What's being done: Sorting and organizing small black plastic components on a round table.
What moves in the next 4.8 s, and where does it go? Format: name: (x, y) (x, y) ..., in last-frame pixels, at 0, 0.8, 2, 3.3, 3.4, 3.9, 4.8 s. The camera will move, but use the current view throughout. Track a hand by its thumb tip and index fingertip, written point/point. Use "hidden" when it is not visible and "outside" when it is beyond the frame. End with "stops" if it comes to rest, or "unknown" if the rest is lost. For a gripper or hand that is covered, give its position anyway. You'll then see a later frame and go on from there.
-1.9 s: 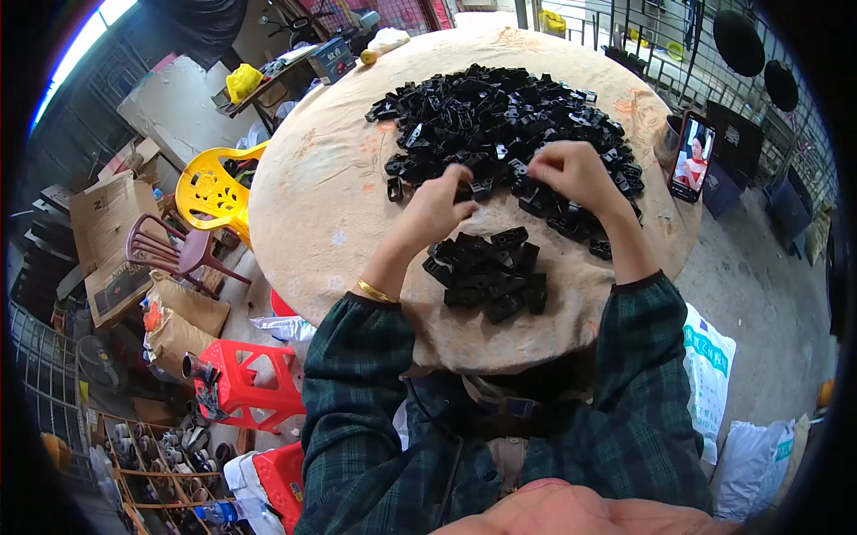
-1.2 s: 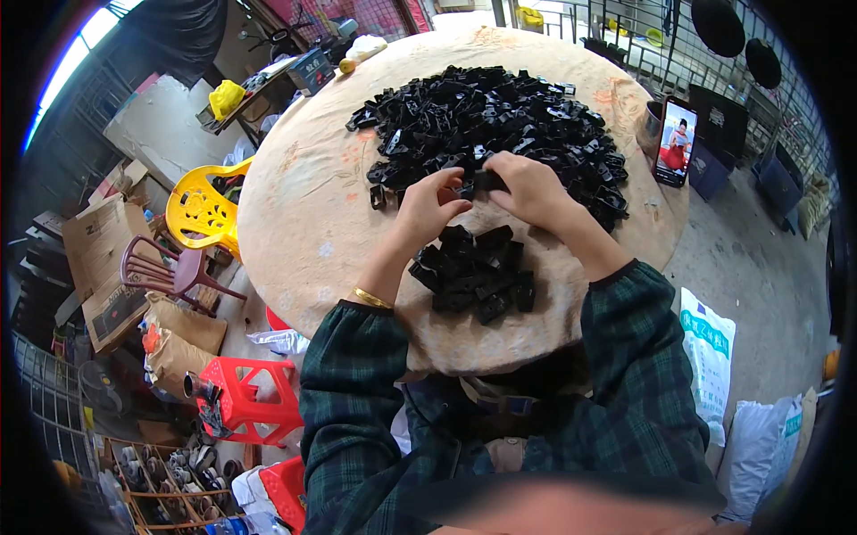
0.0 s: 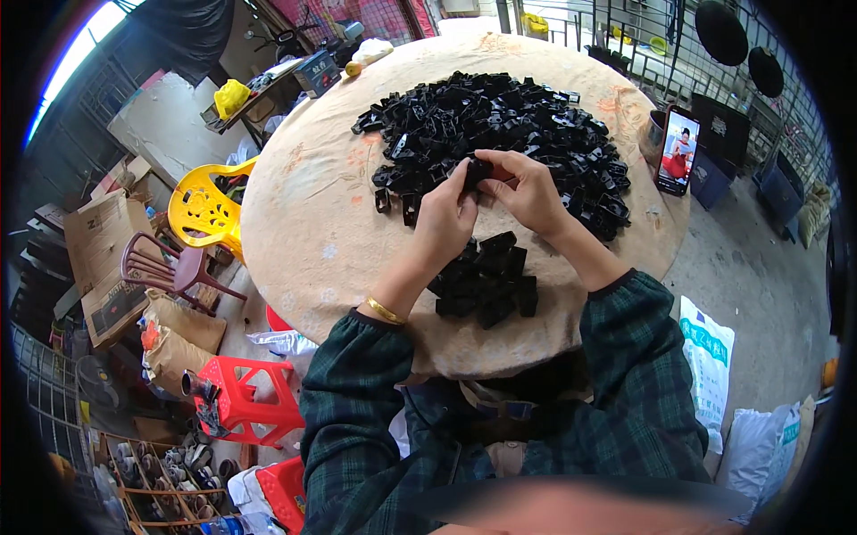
small black plastic component: (477, 171) (477, 168) (493, 248) hidden hidden hidden hidden
small black plastic component: hidden hidden hidden (440, 181) (446, 186) (461, 182) (459, 203)
small black plastic component: hidden hidden hidden (478, 206) (476, 202) (469, 179) (463, 201)
left hand: (469, 192)/(469, 166) (475, 190)/(467, 162) (504, 264)/(511, 251) (429, 189)/(435, 174) (434, 190)/(441, 176) (456, 190)/(466, 181) (452, 178)/(466, 196)
right hand: (484, 180)/(475, 152) (480, 178)/(478, 152) (543, 235)/(543, 187) (491, 209)/(486, 208) (487, 204)/(481, 196) (476, 190)/(469, 169) (473, 205)/(461, 188)

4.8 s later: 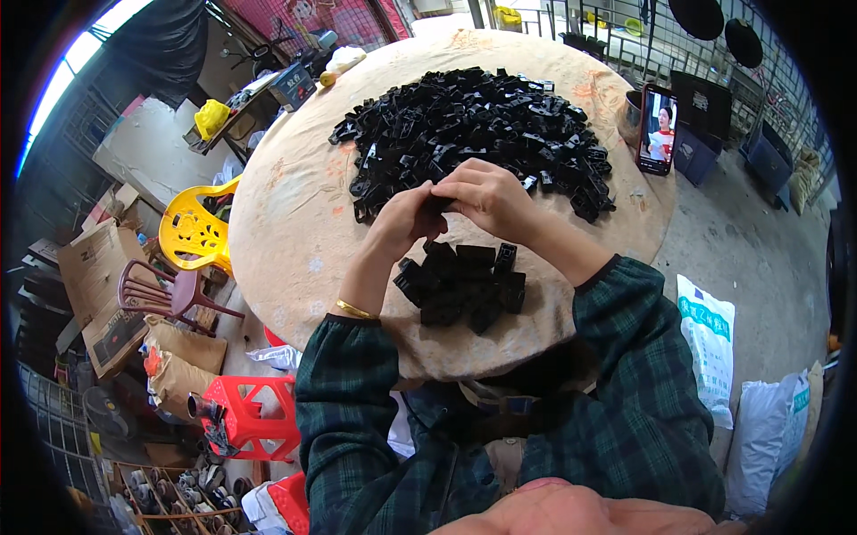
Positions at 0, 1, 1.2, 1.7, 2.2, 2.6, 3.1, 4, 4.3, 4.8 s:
small black plastic component: hidden hidden hidden (477, 169) (461, 168) (462, 166) (442, 183) (468, 219) hidden hidden
left hand: (428, 180)/(444, 197) (450, 212)/(457, 202) (440, 206)/(450, 184) (456, 201)/(445, 187) (434, 183)/(427, 185) (447, 182)/(449, 159) (418, 169)/(436, 161) (460, 230)/(472, 207) (463, 242)/(470, 232) (433, 192)/(432, 179)
right hand: (451, 205)/(436, 190) (485, 191)/(484, 170) (490, 197)/(485, 177) (478, 177)/(474, 163) (461, 180)/(454, 160) (465, 170)/(459, 149) (457, 185)/(442, 163) (484, 176)/(472, 162) (474, 229)/(465, 220) (467, 191)/(452, 183)

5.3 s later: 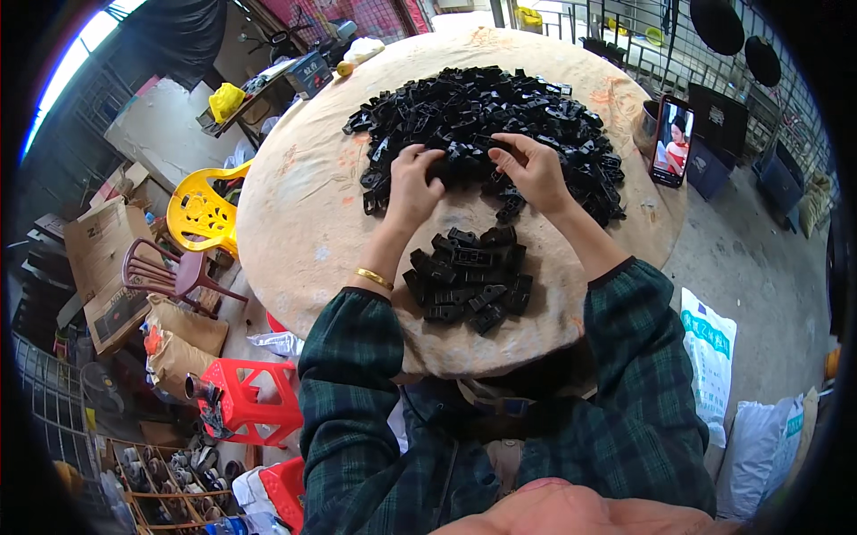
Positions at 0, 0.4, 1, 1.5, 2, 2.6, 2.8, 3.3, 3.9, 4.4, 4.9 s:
small black plastic component: (501, 147) (483, 158) (477, 162) (473, 158) (461, 161) (464, 161) (467, 173) (450, 216) hidden hidden hidden
small black plastic component: hidden hidden hidden hidden hidden hidden hidden hidden (386, 208) (438, 173) (454, 167)
small black plastic component: hidden hidden hidden hidden hidden hidden hidden hidden (469, 209) (449, 193) (462, 170)
left hand: (432, 178)/(439, 153) (447, 195)/(460, 176) (429, 179)/(424, 168) (456, 175)/(466, 164) (454, 177)/(460, 165) (452, 175)/(457, 155) (464, 178)/(460, 159) (454, 229)/(457, 210) (379, 216)/(380, 201) (433, 178)/(435, 171) (440, 172)/(452, 157)
right hand: (490, 152)/(488, 137) (479, 165)/(482, 153) (474, 171)/(474, 158) (474, 170)/(478, 154) (471, 174)/(474, 159) (474, 175)/(475, 163) (470, 183)/(471, 167) (464, 196)/(446, 178) (468, 216)/(462, 202) (448, 204)/(443, 187) (462, 179)/(459, 160)

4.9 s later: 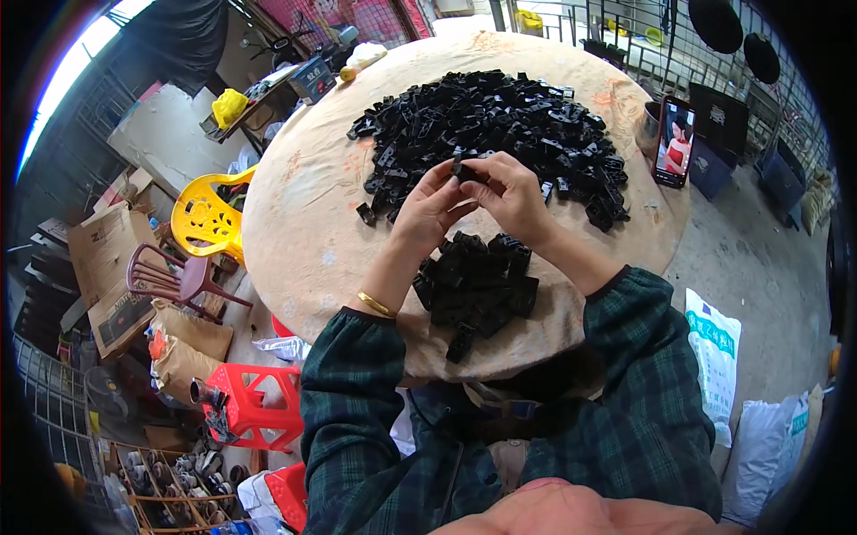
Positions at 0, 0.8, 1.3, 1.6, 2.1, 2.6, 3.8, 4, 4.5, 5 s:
small black plastic component: (462, 171) (448, 176) (494, 257) hidden hidden hidden hidden hidden hidden hidden
small black plastic component: hidden hidden hidden (533, 137) (480, 162) (474, 170) (465, 185) (462, 187) hidden hidden
left hand: (448, 176)/(460, 161) (459, 177)/(467, 174) (493, 268)/(508, 241) (392, 196)/(392, 186) (407, 215)/(398, 187) (415, 214)/(422, 199) (463, 192)/(464, 172) (466, 201)/(466, 181) (455, 219)/(463, 197) (452, 224)/(457, 208)
right hand: (470, 183)/(467, 164) (462, 199)/(461, 161) (524, 158)/(523, 141) (522, 142)/(527, 132) (489, 163)/(486, 157) (482, 176)/(477, 168) (469, 197)/(460, 174) (476, 184)/(464, 170) (490, 165)/(484, 151) (467, 157)/(464, 149)

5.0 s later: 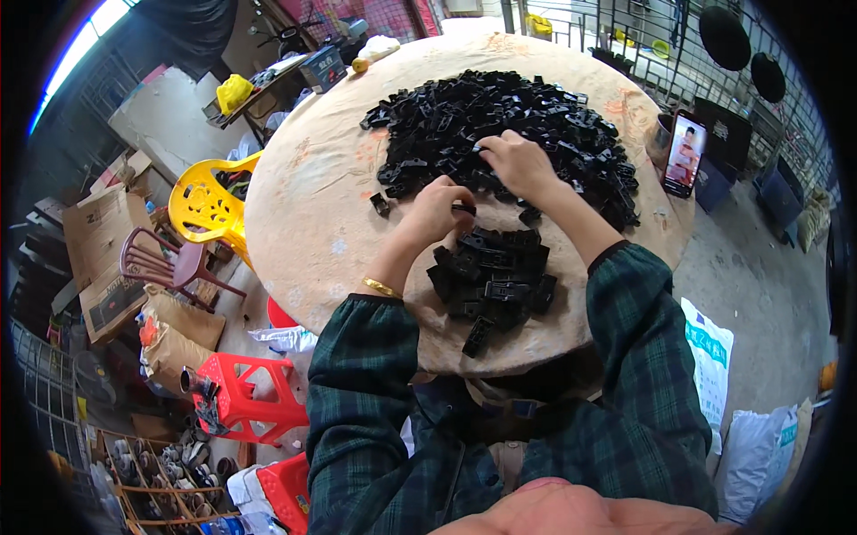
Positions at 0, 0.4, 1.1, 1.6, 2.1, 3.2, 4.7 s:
small black plastic component: (463, 210) (464, 165) (472, 161) (474, 161) (474, 162) hidden hidden
small black plastic component: hidden hidden hidden hidden hidden (472, 186) (466, 156)
left hand: (464, 220)/(469, 204) (453, 165)/(459, 150) (458, 167)/(458, 149) (466, 177)/(472, 158) (463, 168)/(465, 151) (470, 198)/(459, 186) (456, 162)/(463, 153)
right hand: (483, 154)/(480, 146) (482, 161)/(475, 152) (485, 174)/(477, 147) (490, 168)/(479, 144) (486, 173)/(477, 147) (483, 192)/(486, 178) (487, 161)/(482, 143)

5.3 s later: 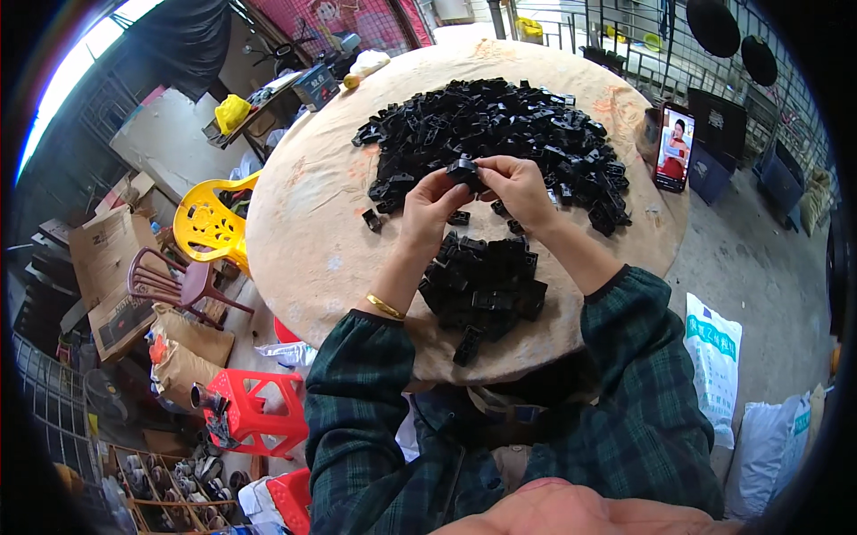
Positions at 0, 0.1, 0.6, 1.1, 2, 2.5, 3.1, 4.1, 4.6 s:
small black plastic component: (465, 174) (466, 174) (428, 170) hidden hidden hidden hidden hidden hidden
small black plastic component: hidden hidden hidden hidden (465, 176) (453, 172) (448, 178) hidden hidden
left hand: (461, 185)/(461, 170) (463, 186)/(463, 171) (432, 176)/(427, 158) (467, 233)/(477, 216) (432, 194)/(423, 185) (442, 187)/(435, 164) (447, 176)/(455, 171) (443, 190)/(441, 176) (437, 174)/(437, 160)
right hand: (479, 170)/(469, 165) (479, 171)/(472, 162) (486, 152)/(476, 141) (466, 222)/(459, 212) (470, 189)/(466, 175) (469, 182)/(467, 168) (461, 190)/(458, 173) (471, 184)/(466, 167) (462, 183)/(459, 164)

